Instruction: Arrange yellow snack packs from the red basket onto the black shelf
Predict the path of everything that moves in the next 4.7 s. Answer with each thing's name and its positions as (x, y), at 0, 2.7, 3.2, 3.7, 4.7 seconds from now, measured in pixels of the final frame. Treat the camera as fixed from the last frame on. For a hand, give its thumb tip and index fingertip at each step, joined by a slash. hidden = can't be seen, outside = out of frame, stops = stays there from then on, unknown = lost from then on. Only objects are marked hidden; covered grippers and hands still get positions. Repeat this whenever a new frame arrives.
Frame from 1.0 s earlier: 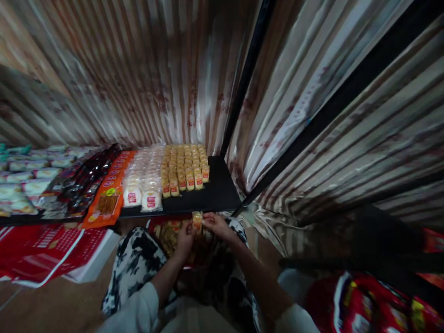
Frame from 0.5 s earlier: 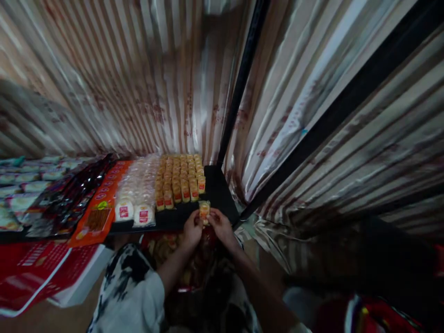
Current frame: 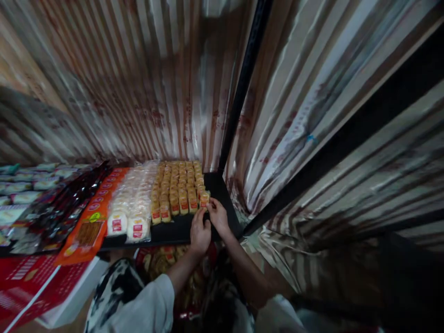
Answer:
yellow snack pack: hidden hidden (189, 265) (196, 252) (205, 208)
right hand: (208, 204)/(207, 200) (191, 281)/(187, 280) (196, 259)/(194, 261) (199, 246)/(201, 248) (206, 212)/(207, 208)

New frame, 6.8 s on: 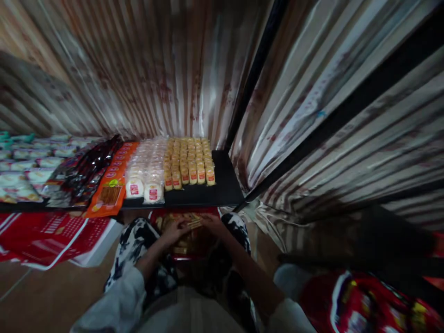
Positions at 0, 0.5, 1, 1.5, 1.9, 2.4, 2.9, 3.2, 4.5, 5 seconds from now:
yellow snack pack: (194, 223) (203, 207) (215, 177) (219, 147) (217, 145) (218, 146) hidden hidden (211, 145) (211, 145)
left hand: (190, 228)/(191, 222) (200, 200)/(198, 196) (216, 168)/(216, 167) (217, 148)/(220, 144) (219, 153)/(219, 149) (218, 153)/(218, 148) (219, 153)/(219, 149) (222, 158)/(225, 152) unknown
right hand: (200, 220)/(199, 221) (212, 200)/(207, 210) (218, 178)/(217, 173) (221, 151)/(221, 150) (218, 149)/(219, 149) (215, 150)/(214, 149) (216, 151)/(213, 150) (220, 152)/(217, 150) (194, 225)/(191, 223) (195, 226)/(191, 223)

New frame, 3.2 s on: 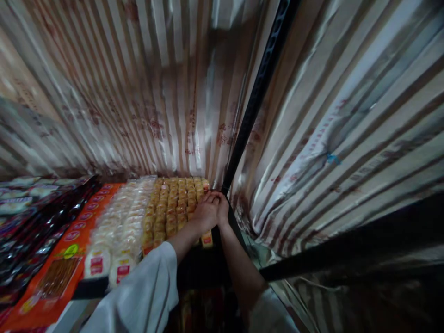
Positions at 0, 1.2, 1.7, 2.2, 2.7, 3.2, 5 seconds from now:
yellow snack pack: hidden hidden hidden (187, 301) (211, 232) (216, 196) (214, 197)
right hand: (215, 199)/(211, 195) (183, 313)/(179, 305) (184, 314)/(179, 306) (191, 316)/(190, 302) (216, 244)/(218, 232) (220, 202)/(220, 194) (215, 198)/(216, 191)

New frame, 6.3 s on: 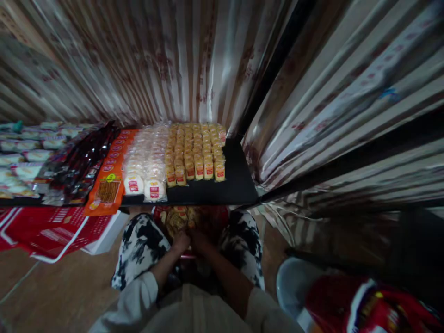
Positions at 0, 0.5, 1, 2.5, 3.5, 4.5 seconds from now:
yellow snack pack: hidden hidden (200, 223) (234, 138) (231, 141) (225, 143)

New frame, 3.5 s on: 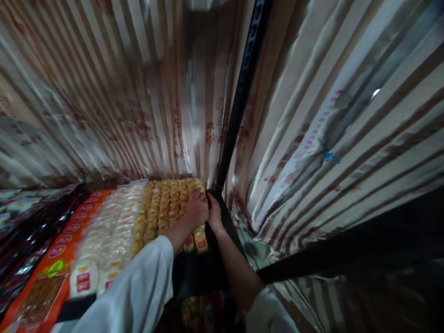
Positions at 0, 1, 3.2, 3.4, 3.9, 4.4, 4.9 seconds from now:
yellow snack pack: (207, 199) (198, 207) (198, 207) (198, 207) hidden hidden hidden
yellow snack pack: hidden hidden (173, 328) (182, 316) (210, 223) (206, 202) (208, 204)
left hand: (207, 207)/(207, 202) (206, 320)/(218, 306) (171, 330)/(172, 320) (177, 324)/(177, 310) (201, 231)/(207, 214) (207, 213)/(209, 209) (210, 212)/(210, 208)
right hand: (206, 203)/(205, 194) (207, 293)/(202, 272) outside/(175, 319) (188, 329)/(183, 306) (215, 228)/(214, 215) (210, 208)/(209, 199) (208, 209)/(206, 200)

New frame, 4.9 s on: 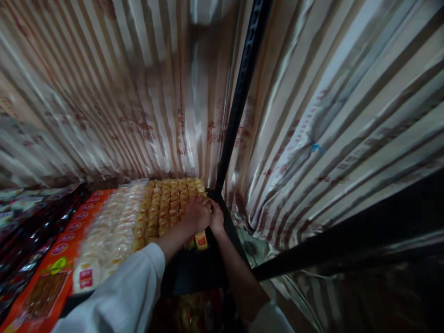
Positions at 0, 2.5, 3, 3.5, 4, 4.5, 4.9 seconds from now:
yellow snack pack: hidden hidden (163, 326) outside (193, 303) (216, 216) (208, 209)
left hand: (210, 210)/(210, 207) (169, 311)/(171, 309) (153, 323)/(160, 321) unknown
right hand: (208, 208)/(206, 198) (173, 310)/(165, 306) (177, 313)/(173, 301) outside/(173, 321) (200, 304)/(195, 277) (220, 222)/(219, 215) (210, 213)/(209, 207)

